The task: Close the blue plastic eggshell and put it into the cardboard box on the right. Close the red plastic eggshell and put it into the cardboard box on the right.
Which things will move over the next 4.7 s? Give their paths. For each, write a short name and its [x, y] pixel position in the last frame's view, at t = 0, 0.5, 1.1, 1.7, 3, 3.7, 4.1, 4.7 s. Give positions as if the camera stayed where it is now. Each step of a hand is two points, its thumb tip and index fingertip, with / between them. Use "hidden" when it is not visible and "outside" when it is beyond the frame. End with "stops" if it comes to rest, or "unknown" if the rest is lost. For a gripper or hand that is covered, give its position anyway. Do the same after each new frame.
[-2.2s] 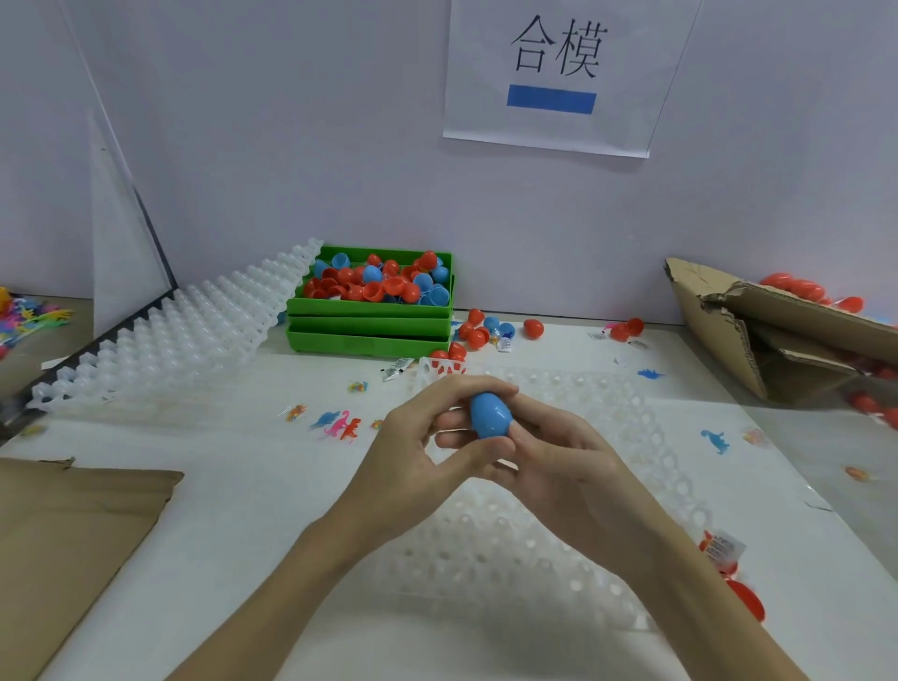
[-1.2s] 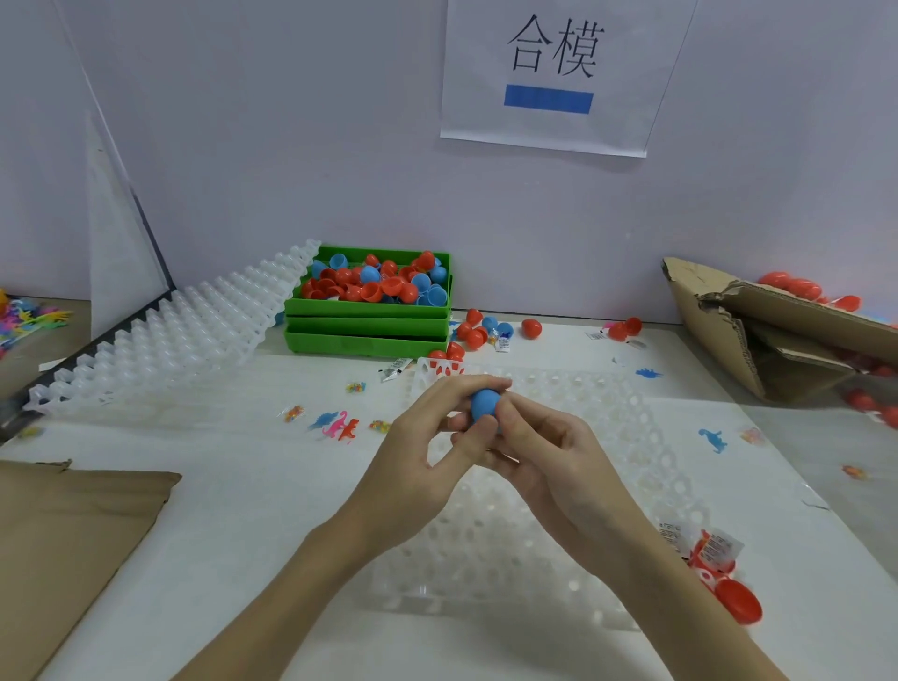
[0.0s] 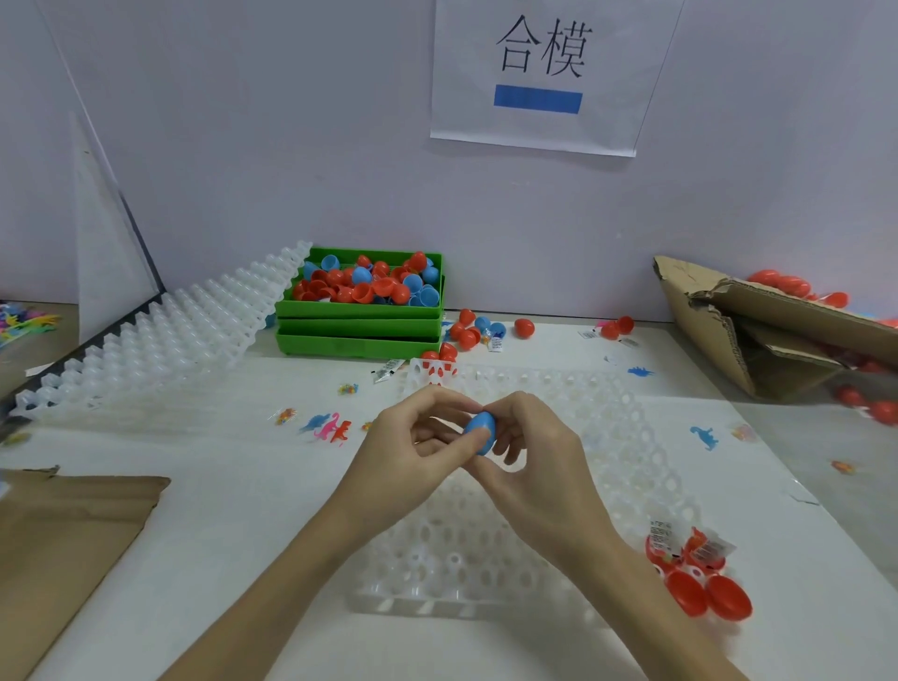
red plastic eggshell: [675, 570] [675, 570] [675, 570] [675, 570] [627, 485] [488, 430] [482, 430] [481, 418]
left hand: [483, 430]/[480, 413] [475, 417]/[476, 419] [475, 417]/[471, 409] [427, 380]/[450, 421] [462, 413]/[467, 440] [499, 448]/[482, 420] [494, 440]/[483, 403] [478, 420]/[483, 397]
right hand: [460, 450]/[479, 430] [461, 445]/[479, 428] [462, 442]/[467, 405] [608, 327]/[594, 326] [608, 450]/[620, 457] [521, 403]/[513, 413] [501, 405]/[509, 406] [508, 409]/[486, 407]

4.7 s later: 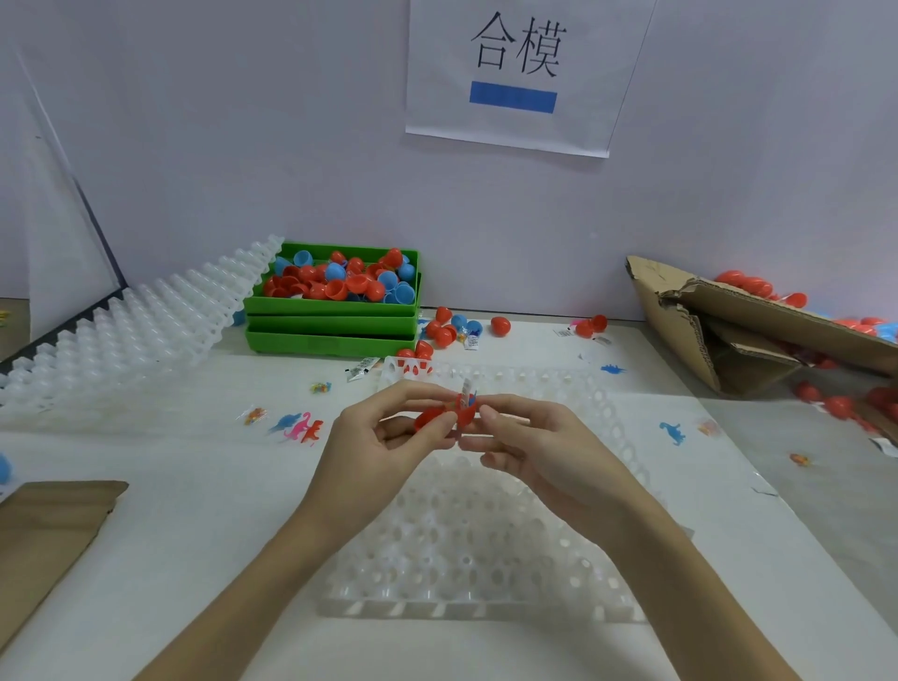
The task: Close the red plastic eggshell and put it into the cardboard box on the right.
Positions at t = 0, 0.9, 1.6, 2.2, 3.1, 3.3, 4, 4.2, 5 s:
red plastic eggshell: [450, 416] [445, 416] [449, 410] [455, 415] [444, 418] [445, 418] [441, 398] [455, 402] [441, 409]
left hand: [450, 418]/[455, 395] [435, 416]/[441, 405] [454, 434]/[442, 388] [453, 432]/[444, 397] [472, 445]/[458, 383] [469, 444]/[455, 390] [453, 405]/[457, 373] [441, 406]/[462, 375] [435, 398]/[467, 407]
right hand: [481, 406]/[459, 405] [453, 424]/[450, 402] [459, 417]/[454, 390] [434, 423]/[434, 416] [453, 407]/[406, 400] [454, 405]/[405, 400] [459, 393]/[420, 379] [459, 397]/[448, 380] [443, 408]/[424, 395]

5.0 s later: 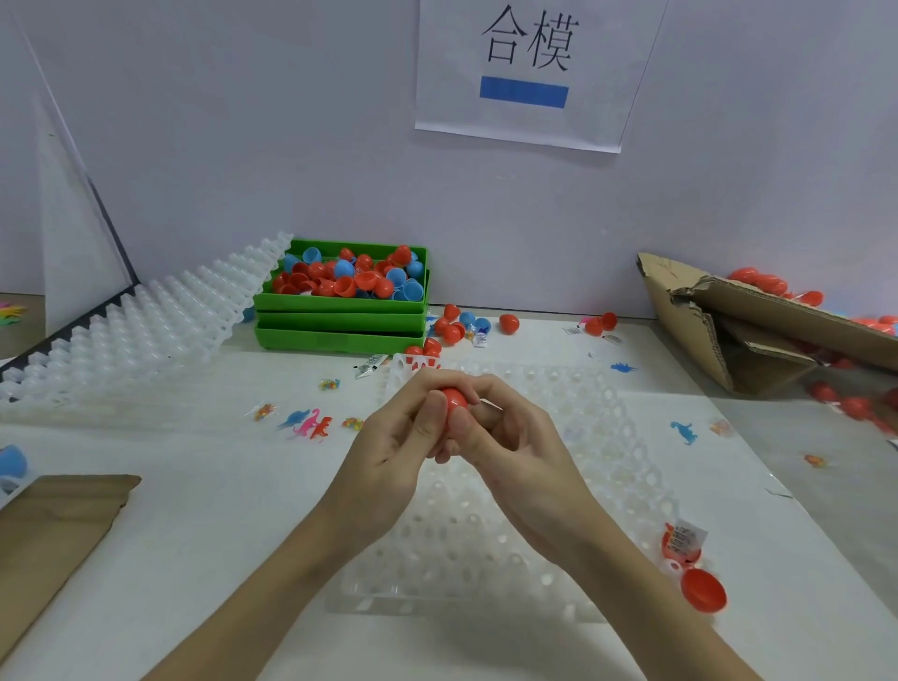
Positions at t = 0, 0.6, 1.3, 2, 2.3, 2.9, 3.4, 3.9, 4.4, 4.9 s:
red plastic eggshell: [692, 569] [692, 569] [692, 569] [695, 567] [683, 526] [501, 453] [497, 434] [493, 432] [492, 415] [482, 419]
left hand: [446, 395]/[478, 405] [448, 406]/[464, 367] [435, 414]/[451, 417] [434, 428]/[452, 435] [435, 429]/[453, 437] [488, 465]/[478, 425] [505, 463]/[493, 427] [501, 458]/[491, 427] [483, 440]/[479, 410] [483, 438]/[476, 397]
right hand: [453, 406]/[434, 393] [455, 421]/[453, 375] [601, 360]/[594, 361] [668, 541]/[669, 527] [670, 490]/[672, 484] [503, 434]/[506, 425] [500, 420]/[504, 431] [504, 413]/[499, 432] [510, 399]/[499, 417] [493, 403]/[500, 417]

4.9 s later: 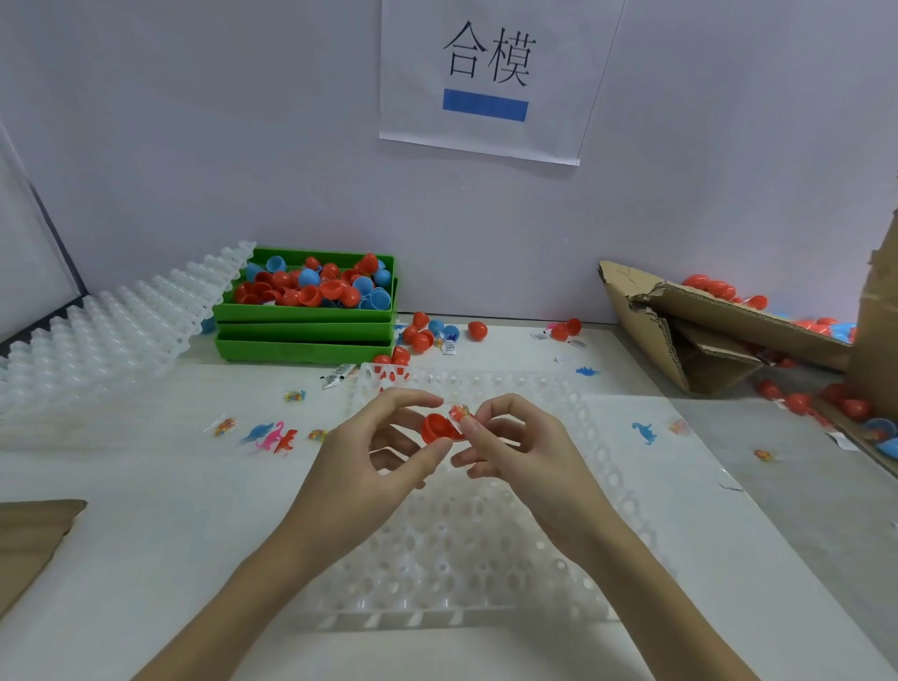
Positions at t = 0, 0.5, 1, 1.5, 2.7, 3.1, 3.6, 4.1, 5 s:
red plastic eggshell: [446, 427] [445, 436] [451, 435] [456, 445] [442, 432] [434, 425] [431, 426] [442, 420] [440, 434]
left hand: [447, 446]/[441, 405] [452, 454]/[452, 419] [450, 457]/[447, 424] [455, 471]/[457, 437] [456, 456]/[439, 422] [445, 440]/[436, 415] [432, 436]/[435, 420] [442, 445]/[439, 396] [437, 452]/[436, 413]
right hand: [458, 410]/[466, 424] [457, 420]/[469, 431] [479, 421]/[477, 433] [479, 434]/[475, 456] [442, 432]/[452, 411] [448, 425]/[448, 408] [442, 425]/[440, 410] [450, 418]/[444, 406] [418, 443]/[432, 422]

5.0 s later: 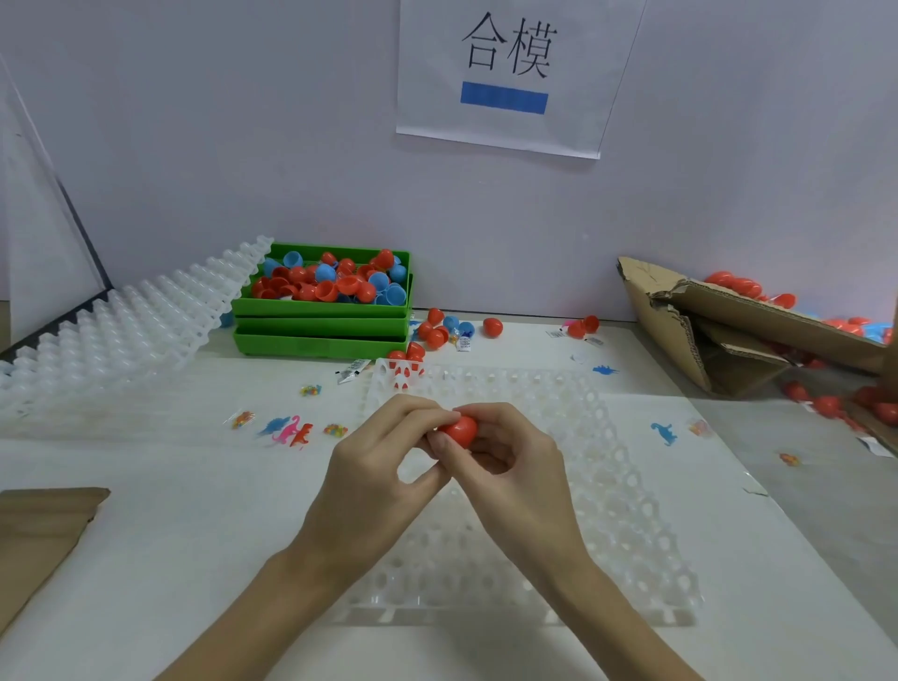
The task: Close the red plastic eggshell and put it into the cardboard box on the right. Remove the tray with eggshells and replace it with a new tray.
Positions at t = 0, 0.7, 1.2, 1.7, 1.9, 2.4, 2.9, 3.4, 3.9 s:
red plastic eggshell: [456, 431] [453, 422] [450, 425] [454, 420] [459, 427] [451, 424] [457, 422] [638, 226] hidden
left hand: [453, 449]/[452, 410] [462, 447]/[468, 384] [471, 439]/[472, 402] [448, 423]/[479, 392] [456, 433]/[463, 408] [441, 420]/[448, 412] [442, 412]/[450, 406] [409, 398]/[432, 415] [385, 418]/[363, 405]
right hand: [434, 440]/[448, 418] [457, 420]/[427, 403] [460, 424]/[419, 410] [450, 432]/[450, 387] [442, 446]/[451, 406] [445, 434]/[451, 401] [446, 441]/[450, 399] [638, 225]/[617, 225] [609, 397]/[603, 403]

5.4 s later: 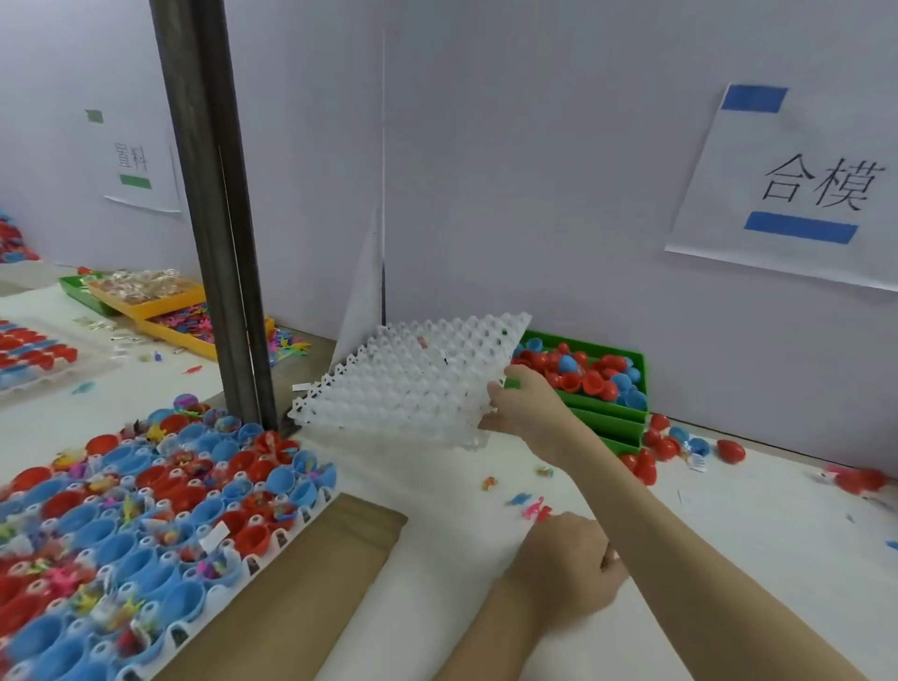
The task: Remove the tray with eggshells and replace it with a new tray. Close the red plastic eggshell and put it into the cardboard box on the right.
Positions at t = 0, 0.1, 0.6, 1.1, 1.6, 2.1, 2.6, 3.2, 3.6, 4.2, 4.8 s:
tray filled with red and blue eggshells: [133, 534] [133, 534] [133, 534] [133, 534] [197, 595] [203, 596] [188, 606] [450, 515] [717, 567] [801, 661] [794, 660]
flat brown cardboard sheet: [288, 604] [288, 604] [288, 604] [304, 661] [380, 667] [368, 561] stops
left hand: [592, 546]/[577, 556] [599, 550]/[589, 554] [506, 497]/[480, 541] [475, 462]/[435, 507] [215, 434]/[169, 441] [154, 442]/[128, 464] [134, 465]/[115, 500] [318, 387]/[309, 427] [555, 419]/[568, 453] [624, 507]/[642, 538] [620, 489]/[626, 494]
right hand: [488, 386]/[500, 374] [502, 397]/[508, 367] [405, 554]/[405, 557] [415, 563]/[432, 564] [486, 572]/[493, 589] [386, 587]/[380, 610] [348, 625]/[358, 630] [661, 510]/[628, 527] outside outside outside

